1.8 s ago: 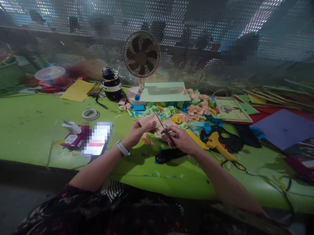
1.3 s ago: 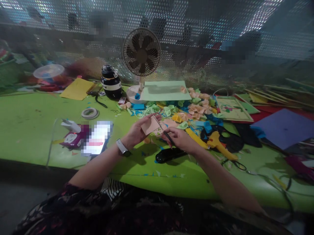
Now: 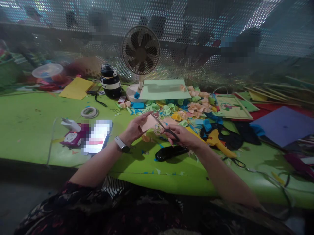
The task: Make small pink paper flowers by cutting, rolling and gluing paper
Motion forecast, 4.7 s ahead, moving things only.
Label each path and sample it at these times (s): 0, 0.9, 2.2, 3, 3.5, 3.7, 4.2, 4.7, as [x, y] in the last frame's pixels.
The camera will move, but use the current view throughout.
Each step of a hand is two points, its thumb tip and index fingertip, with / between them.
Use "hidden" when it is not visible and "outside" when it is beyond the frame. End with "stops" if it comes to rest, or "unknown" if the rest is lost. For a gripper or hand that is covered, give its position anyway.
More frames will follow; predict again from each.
black-handled scissors: [166, 129] [168, 128] [171, 133] [171, 133] [169, 129] [168, 129] [170, 129] [168, 126]
pink paper sheet: [149, 123] [150, 124] [131, 127] stops
small pink paper strip: hidden hidden [169, 126] [163, 126] [157, 124] [157, 124] [155, 120] [159, 122]
left hand: [147, 116]/[153, 111] [149, 117]/[153, 110] [135, 116]/[136, 114] [163, 130]/[160, 131] [157, 122]/[156, 123] [157, 122]/[156, 121] [154, 118]/[153, 118] [158, 121]/[157, 121]
right hand: [162, 133]/[162, 134] [171, 133]/[169, 131] [169, 123]/[169, 122] [167, 123]/[167, 122] [165, 138]/[165, 135] [167, 140]/[166, 138] [169, 124]/[169, 122] [165, 127]/[160, 122]

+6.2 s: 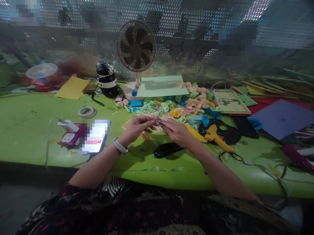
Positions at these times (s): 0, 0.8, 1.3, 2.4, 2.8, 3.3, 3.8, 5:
right hand: [161, 127]/[157, 123] [163, 124]/[158, 120] [160, 129]/[156, 125] [160, 126]/[156, 126] [160, 126]/[157, 128] [160, 127]/[157, 127] [159, 128]/[156, 127] [159, 129]/[160, 134]

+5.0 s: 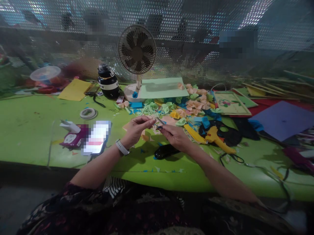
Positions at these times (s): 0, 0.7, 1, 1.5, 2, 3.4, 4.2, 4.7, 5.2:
small pink paper strip: [156, 121] [157, 128] [158, 132] [162, 127] [160, 124] [159, 124] stops
left hand: [154, 122]/[152, 123] [156, 129]/[153, 130] [157, 133]/[155, 134] [159, 125]/[159, 130] [158, 125]/[158, 126] [158, 125]/[157, 126] [156, 122]/[155, 122] stops
right hand: [159, 130]/[160, 135] [167, 126]/[164, 124] [161, 136]/[162, 137] [163, 125]/[164, 126] [167, 121]/[166, 126] [161, 129]/[168, 137] [163, 126]/[160, 127] [161, 128]/[158, 126] [160, 130]/[158, 127]

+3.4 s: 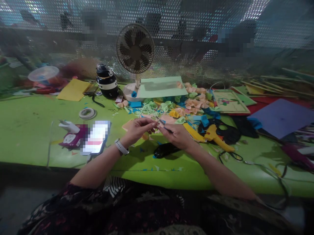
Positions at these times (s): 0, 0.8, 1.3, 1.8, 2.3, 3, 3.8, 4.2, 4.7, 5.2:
small pink paper strip: [158, 123] [156, 120] [157, 120] [156, 121] [156, 119] [156, 121] [155, 119] [147, 113] [158, 124] [157, 127]
left hand: [156, 124]/[156, 125] [155, 121]/[154, 121] [155, 122]/[152, 124] [155, 122]/[153, 123] [155, 122]/[154, 122] [156, 123]/[154, 123] [153, 121]/[151, 122] [148, 113]/[145, 115] [157, 127]/[158, 126] [159, 129]/[158, 127]
right hand: [159, 128]/[167, 136] [162, 125]/[158, 126] [160, 127]/[157, 125] [159, 129]/[157, 126] [160, 128]/[157, 127] [159, 129]/[156, 128] [160, 128]/[157, 127] [161, 129]/[159, 129] [161, 127]/[158, 124] [161, 127]/[157, 125]

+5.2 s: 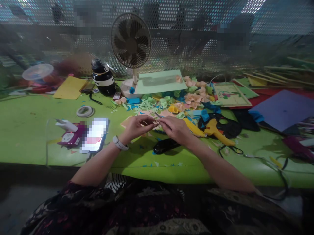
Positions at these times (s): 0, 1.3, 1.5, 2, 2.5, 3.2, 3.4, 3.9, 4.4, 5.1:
black-handled scissors: [162, 119] [165, 125] stops
pink paper flower: hidden [144, 124] [153, 119] [157, 120] [157, 121] [154, 118] [155, 117] [154, 118] [152, 117] [152, 117]
yellow hot glue gun: [214, 129] [214, 129] [214, 129] [214, 129] [214, 129] [214, 129] [214, 129] [214, 129] [212, 127] [224, 125]
left hand: [158, 125]/[157, 123] [140, 125]/[142, 126] [147, 119]/[149, 120] [151, 121]/[156, 119] [153, 122]/[155, 116] [152, 118]/[149, 112] [154, 121]/[149, 114] [155, 120]/[151, 120] [153, 118]/[151, 119] [153, 117]/[150, 118]
right hand: [160, 123]/[156, 122] [159, 129]/[156, 130] [160, 123]/[157, 118] [163, 121]/[158, 119] [161, 119]/[156, 115] [159, 121]/[160, 119] [159, 120]/[162, 117] [157, 122]/[159, 119] [209, 127]/[208, 122] [224, 131]/[229, 126]

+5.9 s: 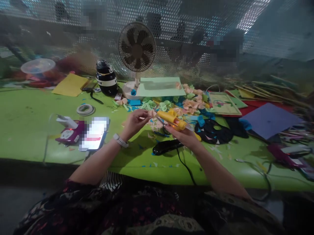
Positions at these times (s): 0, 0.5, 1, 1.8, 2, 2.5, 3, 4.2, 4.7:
small pink paper strip: hidden hidden hidden hidden hidden hidden hidden [153, 127] [157, 120]
yellow hot glue gun: [172, 119] [171, 122] [172, 122] [172, 122] [171, 123] [204, 118] [216, 133] stops
left hand: [152, 117]/[149, 120] [153, 118]/[152, 119] [153, 118]/[151, 120] [154, 118]/[152, 120] [153, 118]/[151, 119] [151, 113]/[148, 115] [147, 112]/[145, 114] [150, 113]/[146, 117] [155, 122]/[152, 117]
right hand: [165, 127]/[165, 125] [164, 127]/[164, 127] [164, 127]/[163, 126] [164, 127]/[163, 125] [164, 127]/[163, 127] [196, 124]/[202, 125] [214, 135]/[221, 136] [156, 130]/[156, 132] [159, 123]/[158, 124]

